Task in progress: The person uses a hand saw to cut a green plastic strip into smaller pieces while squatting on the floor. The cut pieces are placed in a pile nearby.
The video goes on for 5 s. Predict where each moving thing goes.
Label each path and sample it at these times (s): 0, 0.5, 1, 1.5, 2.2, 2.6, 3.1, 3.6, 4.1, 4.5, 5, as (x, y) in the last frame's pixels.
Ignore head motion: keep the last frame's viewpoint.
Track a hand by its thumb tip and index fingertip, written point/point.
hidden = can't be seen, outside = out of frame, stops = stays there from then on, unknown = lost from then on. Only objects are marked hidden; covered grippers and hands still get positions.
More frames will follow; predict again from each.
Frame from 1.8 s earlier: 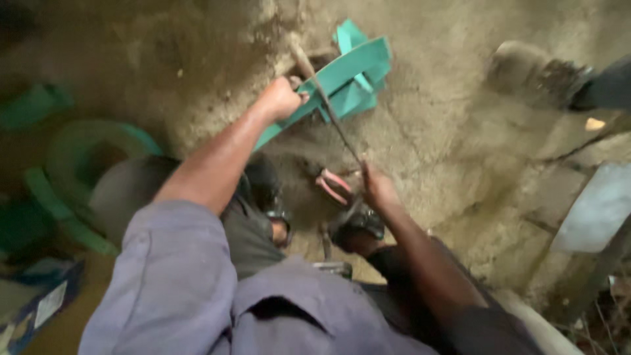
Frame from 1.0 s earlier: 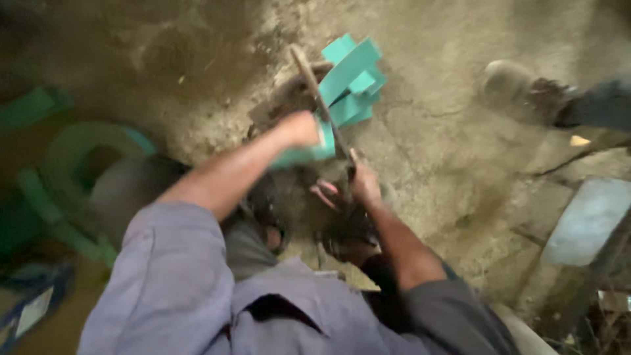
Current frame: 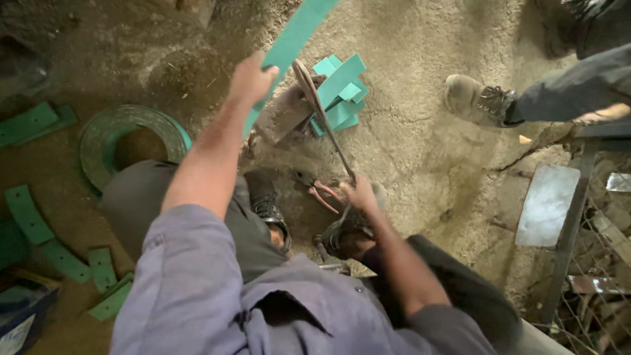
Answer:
long metal shears: (325, 120) (328, 111) (325, 110) (314, 116) (319, 116) (312, 118) (319, 111) (320, 108) (318, 107) (324, 97) (329, 111)
long green plastic strip: (281, 54) (306, 84) (305, 88) (299, 93) (308, 96) (306, 98) (308, 102) (314, 98) (352, 168) (357, 134) (272, 39)
left hand: (282, 74)/(274, 66) (292, 97)/(288, 89) (289, 101)/(287, 94) (287, 95)/(284, 96) (296, 97)/(292, 97) (295, 100)/(289, 102) (298, 104)/(293, 105) (301, 106)/(291, 106) (351, 152)/(347, 147) (357, 142)/(357, 124) (259, 58)/(255, 55)
right hand: (349, 167)/(353, 161) (356, 174)/(364, 172) (354, 175)/(358, 170) (346, 179)/(349, 170) (344, 178)/(348, 164) (346, 181)/(349, 167) (342, 172)/(345, 154) (337, 163)/(337, 147) (341, 173)/(344, 158) (377, 130)/(381, 122) (358, 177)/(367, 174)

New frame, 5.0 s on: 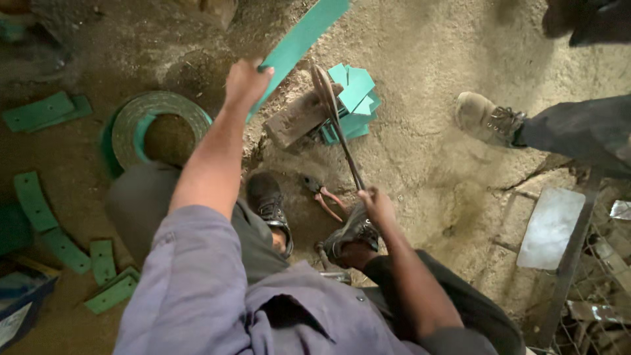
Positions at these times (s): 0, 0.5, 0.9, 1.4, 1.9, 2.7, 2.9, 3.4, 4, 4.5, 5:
long metal shears: (337, 126) (344, 136) (342, 136) (336, 128) (323, 131) (332, 126) (341, 127) (329, 122) (332, 120) (329, 116) (341, 119)
long green plastic strip: (288, 54) (313, 89) (319, 102) (317, 103) (318, 104) (326, 99) (337, 104) (325, 102) (328, 107) (341, 156) (369, 137)
left hand: (274, 72)/(271, 68) (295, 103)/(289, 95) (301, 111)/(295, 104) (298, 114)/(295, 110) (304, 103)/(304, 100) (312, 100)/(307, 102) (312, 105)/(309, 105) (317, 106)/(311, 105) (319, 112)/(316, 110) (358, 155)/(353, 151) (340, 140)/(339, 133)
right hand: (360, 193)/(369, 190) (366, 198)/(374, 190) (367, 199)/(372, 195) (357, 193)/(361, 182) (352, 196)/(355, 187) (360, 196)/(362, 180) (351, 188)/(354, 171) (350, 182)/(354, 163) (359, 194)/(362, 171) (348, 180)/(351, 166) (404, 146)/(398, 145)

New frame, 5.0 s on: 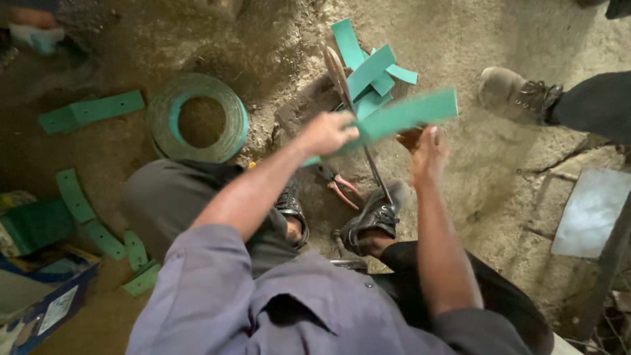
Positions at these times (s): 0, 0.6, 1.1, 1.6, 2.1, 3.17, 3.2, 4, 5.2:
long metal shears: (350, 108) (349, 122) (347, 118) (348, 114) (342, 116) (346, 109) (342, 103) (341, 108) (352, 111)
long green plastic strip: (380, 125) (329, 79) (332, 87) (338, 86) (336, 86) (341, 94) (337, 92) (320, 130) (312, 48)
left hand: (350, 130)/(348, 123) (315, 88)/(311, 78) (321, 95)/(318, 84) (322, 97)/(321, 86) (322, 95)/(319, 86) (324, 101)/(316, 98) (324, 101)/(316, 97) (338, 135)/(333, 126) (299, 72)/(291, 66)
right hand: (418, 132)/(413, 132) (377, 187)/(384, 187) (370, 185)/(374, 181) (363, 181)/(371, 170) (368, 181)/(372, 173) (363, 166)/(365, 146) (365, 167)/(365, 149) (366, 171)/(370, 150) (375, 173)/(382, 171)

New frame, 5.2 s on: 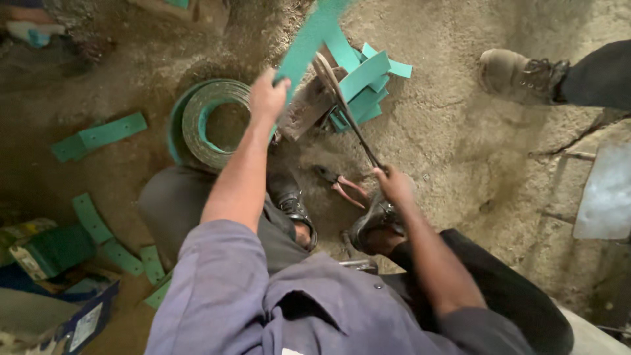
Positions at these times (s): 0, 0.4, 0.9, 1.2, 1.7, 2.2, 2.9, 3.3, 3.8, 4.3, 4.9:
long metal shears: (346, 112) (351, 114) (347, 113) (346, 111) (342, 111) (337, 109) (326, 107) (334, 105) (336, 100) (337, 104) (345, 112)
long green plastic strip: (301, 54) (324, 74) (329, 82) (326, 81) (330, 78) (329, 77) (321, 83) (328, 84) (323, 120) (336, 167) (294, 47)
left hand: (289, 79)/(282, 74) (306, 86)/(303, 68) (310, 98)/(309, 83) (309, 98)/(307, 81) (312, 81)/(309, 82) (312, 81)/(307, 81) (312, 86)/(305, 89) (316, 88)/(307, 92) (339, 116)/(332, 120) (387, 160)/(388, 144) (292, 75)/(283, 60)
right hand: (375, 172)/(382, 168) (382, 173)/(390, 172) (382, 173)/(387, 171) (373, 172)/(380, 165) (370, 171)/(374, 161) (372, 170)/(373, 158) (361, 163)/(360, 153) (359, 156)/(363, 142) (367, 162)/(372, 141) (376, 172)/(379, 161) (369, 176)/(381, 170)

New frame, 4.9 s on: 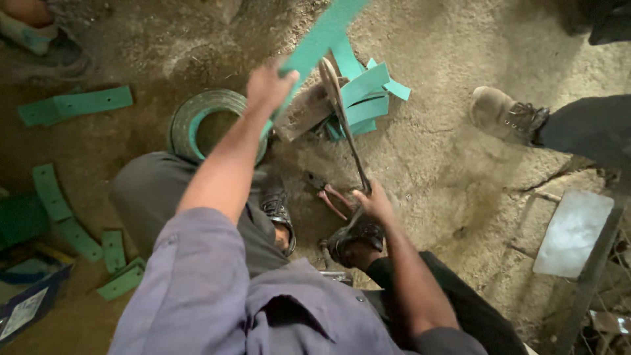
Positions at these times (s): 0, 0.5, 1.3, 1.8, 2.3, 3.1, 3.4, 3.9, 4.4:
long metal shears: (345, 124) (350, 116) (356, 109) (344, 108) (341, 111) (354, 108) (340, 106) (342, 110) (332, 115)
long green plastic strip: (308, 54) (325, 92) (327, 95) (323, 94) (326, 92) (331, 108) (323, 103) (308, 164) (301, 177)
left hand: (301, 80)/(294, 65) (309, 102)/(306, 86) (312, 103)/(310, 90) (313, 95)/(310, 94) (317, 91)/(312, 93) (322, 104)/(316, 104) (322, 109)/(316, 107) (333, 141)/(327, 141) (365, 176)/(367, 166)
right hand: (361, 189)/(373, 185) (370, 188)/(380, 188) (358, 183)/(366, 169) (353, 185)/(357, 180) (361, 192)/(362, 176) (371, 200)/(372, 181) (350, 183)/(352, 166) (354, 184)/(359, 168) (351, 188)/(350, 180)

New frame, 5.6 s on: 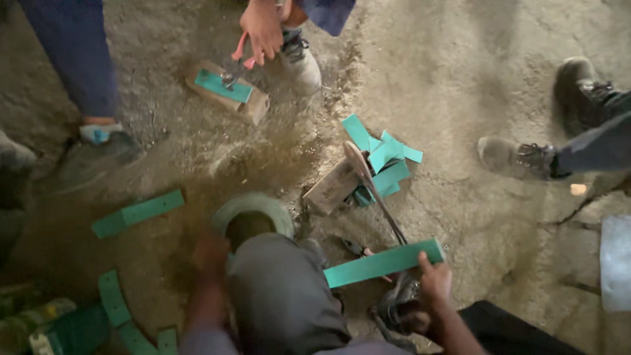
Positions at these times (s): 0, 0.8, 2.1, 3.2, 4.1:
long metal shears: (376, 194) (376, 194) (388, 190) (394, 183) (385, 182)
long green plastic strip: (383, 263) (393, 219) (334, 135) (377, 155) (374, 157)
left hand: (235, 150)/(230, 151) (273, 199)/(262, 177) (328, 148)/(316, 142) (368, 163)/(364, 153) (366, 165)/(360, 152)
right hand: (422, 252)/(420, 257) (434, 192)/(437, 179) (415, 233)/(417, 229) (425, 247)/(429, 239) (410, 236)/(413, 225)

